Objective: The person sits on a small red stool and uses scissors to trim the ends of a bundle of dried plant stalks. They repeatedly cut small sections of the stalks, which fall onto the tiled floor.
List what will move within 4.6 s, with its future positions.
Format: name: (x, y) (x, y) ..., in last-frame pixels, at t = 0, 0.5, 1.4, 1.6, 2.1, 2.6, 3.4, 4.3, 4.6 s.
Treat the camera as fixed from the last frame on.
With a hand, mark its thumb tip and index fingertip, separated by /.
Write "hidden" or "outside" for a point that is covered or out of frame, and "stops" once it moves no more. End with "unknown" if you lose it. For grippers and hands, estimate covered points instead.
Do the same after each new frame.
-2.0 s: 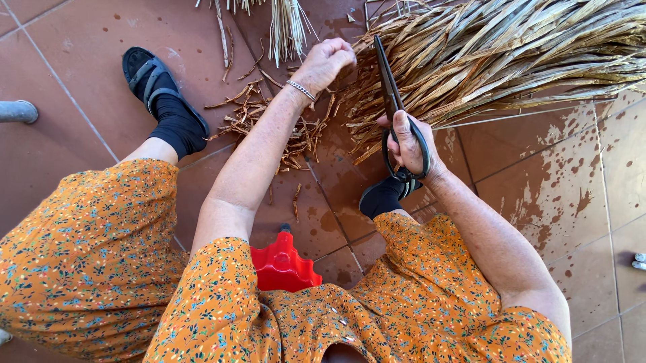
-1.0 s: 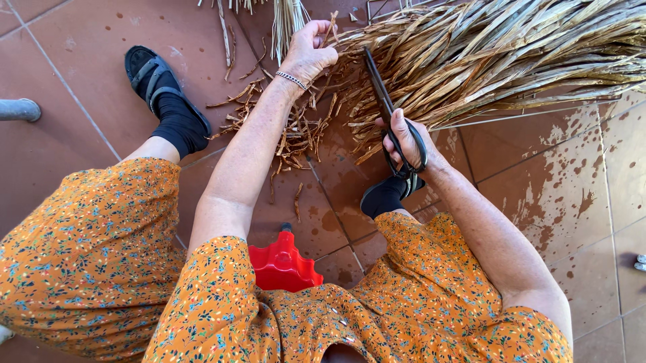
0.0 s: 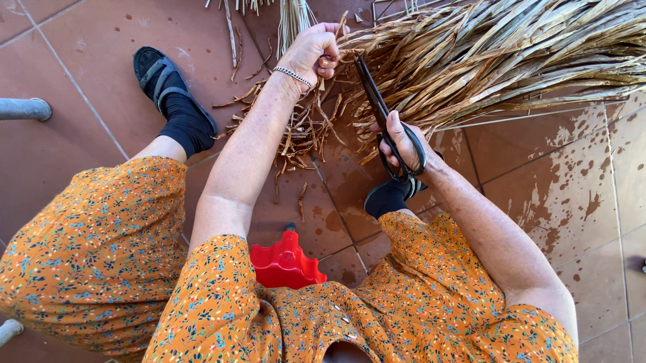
large black scissors: (385, 119) (383, 116) (379, 122) (385, 121) (379, 99) (379, 127) (371, 119) (359, 127) (372, 121)
bundle of dried plant stalks: (500, 54) (499, 56) (493, 57) (494, 54) (495, 54) (488, 55) (487, 51) (484, 54) (482, 58)
left hand: (335, 54)/(345, 33) (337, 52)/(349, 31) (304, 67)/(305, 73) (305, 60)/(306, 65) (308, 66)/(309, 65) (300, 66)/(301, 71) (316, 94)/(314, 91) (292, 100)/(289, 99) (286, 107)/(282, 104)
right hand: (394, 113)/(373, 132) (394, 103)/(370, 123) (388, 123)/(370, 132) (393, 118)/(377, 130) (377, 87)/(371, 113) (384, 132)/(371, 138) (381, 121)/(361, 131) (362, 128)/(351, 139) (375, 123)/(366, 140)

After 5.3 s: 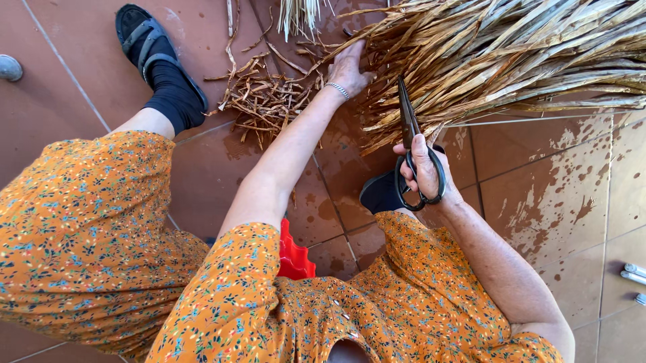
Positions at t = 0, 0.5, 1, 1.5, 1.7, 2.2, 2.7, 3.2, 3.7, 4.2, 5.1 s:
large black scissors: (412, 139) (412, 137) (392, 121) (394, 123) (393, 119) (381, 121) (411, 128) (417, 145) (414, 143) (394, 159) (392, 152)
bundle of dried plant stalks: (503, 52) (506, 56) (513, 52) (511, 52) (509, 52) (507, 49) (503, 54) (503, 54) (498, 59) (497, 58) (494, 68)
left hand: (376, 76)/(363, 38) (360, 72)/(356, 67) (350, 71)/(352, 78) (338, 64)/(344, 65) (326, 73)/(335, 68) (321, 85)/(325, 90) (296, 96)/(298, 77) (373, 86)/(379, 39) (351, 91)/(354, 72) (335, 89)/(329, 85) (337, 102)/(332, 98)
right hand: (420, 135)/(397, 153) (415, 136)/(399, 149) (401, 121)/(380, 132) (397, 122)/(382, 141) (396, 125)/(382, 132) (378, 125)/(373, 137) (415, 116)/(395, 142) (420, 144)/(402, 161) (420, 150)/(401, 157) (394, 171)/(387, 165) (403, 155)/(384, 167)

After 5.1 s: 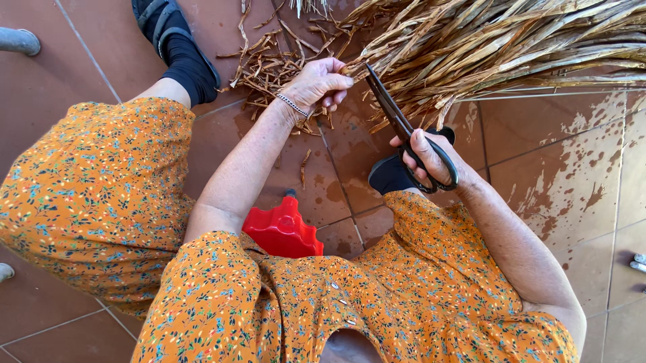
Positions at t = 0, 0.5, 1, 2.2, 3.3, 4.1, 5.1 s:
large black scissors: (404, 129) (398, 128) (413, 123) (407, 119) (392, 122) (431, 123) (432, 126)
bundle of dried plant stalks: (510, 40) (519, 39) (519, 38) (520, 37) (516, 37) (516, 38) (522, 34)
left hand: (350, 81)/(344, 77) (351, 72)/(344, 76) (342, 78)/(341, 69) (347, 82)/(345, 78) (326, 86)/(324, 84) (379, 60)/(382, 59) (413, 29)/(411, 26)
right hand: (415, 131)/(395, 146) (403, 131)/(392, 147) (417, 130)/(401, 139) (407, 128)/(399, 138) (392, 127)/(388, 141) (442, 112)/(412, 135) (440, 126)/(417, 140)

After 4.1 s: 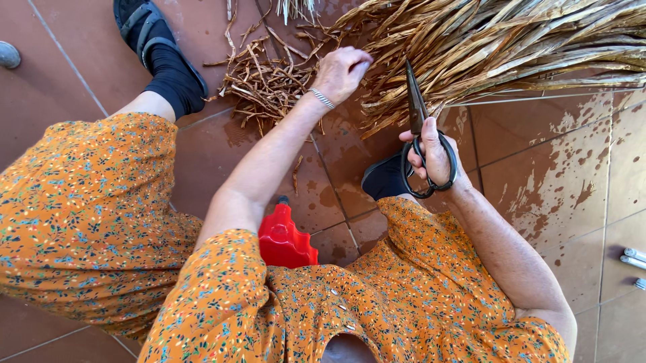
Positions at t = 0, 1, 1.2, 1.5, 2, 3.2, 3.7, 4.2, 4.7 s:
large black scissors: (420, 127) (421, 131) (424, 126) (420, 112) (420, 101) (430, 103) (396, 116) (397, 101) (392, 96)
bundle of dried plant stalks: (503, 40) (509, 37) (513, 41) (516, 38) (516, 36) (514, 31) (506, 38) (505, 37) (502, 33)
left hand: (367, 63)/(369, 62) (400, 31)/(398, 29) (383, 34)/(379, 36) (382, 37)/(379, 39) (361, 57)/(361, 57) (336, 48)/(346, 38) (331, 49)/(332, 45) (327, 41)/(332, 42) (334, 52)/(337, 46)
right hand: (431, 117)/(402, 139) (429, 131)/(407, 145) (434, 134)/(408, 138) (439, 114)/(402, 123) (425, 101)/(400, 116) (441, 99)/(409, 114) (406, 122)/(384, 127) (417, 98)/(378, 110) (427, 81)/(372, 110)

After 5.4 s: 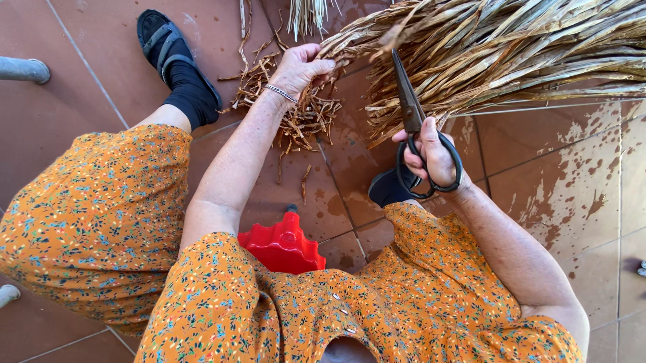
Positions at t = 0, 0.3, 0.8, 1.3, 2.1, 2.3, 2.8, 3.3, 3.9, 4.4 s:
large black scissors: (415, 123) (404, 132) (386, 126) (377, 127) (379, 128) (386, 123) (364, 126) (374, 127) (412, 137) (407, 138)
left hand: (331, 63)/(332, 58) (328, 59)/(329, 60) (319, 64)/(324, 65) (323, 80)/(318, 63) (317, 71)/(316, 62) (304, 78)/(309, 73) (305, 95)/(306, 99) (292, 105)/(291, 101) (376, 69)/(356, 38) (342, 84)/(343, 80)
right hand: (430, 118)/(395, 141) (412, 135)/(391, 146) (395, 124)/(373, 137) (385, 122)/(367, 139) (381, 129)/(372, 148) (389, 127)/(377, 139) (370, 129)/(360, 136) (370, 125)/(368, 142) (415, 134)/(402, 153) (409, 145)/(398, 152)

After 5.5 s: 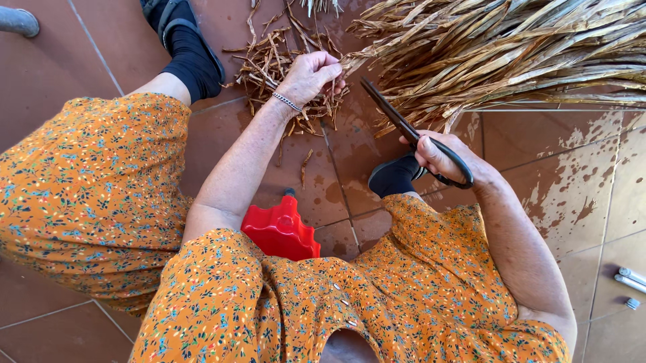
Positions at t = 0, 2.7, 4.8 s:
large black scissors: (413, 135) (479, 143) (462, 121)
bundle of dried plant stalks: (511, 50) (533, 64) hidden
left hand: (339, 66)/(340, 71) (419, 25)/(414, 18) unknown
right hand: (419, 141)/(406, 142) (469, 146)/(469, 169) (477, 120)/(439, 128)

